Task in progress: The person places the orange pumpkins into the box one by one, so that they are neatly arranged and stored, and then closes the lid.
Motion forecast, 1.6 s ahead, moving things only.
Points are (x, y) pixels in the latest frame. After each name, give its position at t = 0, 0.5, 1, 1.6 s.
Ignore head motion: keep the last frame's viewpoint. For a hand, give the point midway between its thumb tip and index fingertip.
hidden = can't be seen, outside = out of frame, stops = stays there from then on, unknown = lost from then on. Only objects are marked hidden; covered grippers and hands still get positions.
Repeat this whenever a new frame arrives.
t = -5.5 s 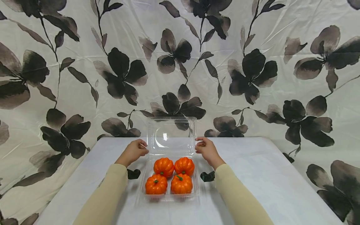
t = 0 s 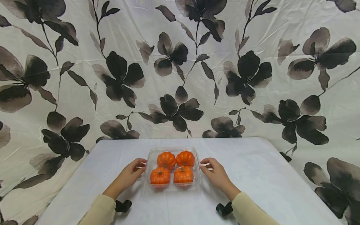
left hand: (140, 163) (140, 168) (139, 170) (139, 172)

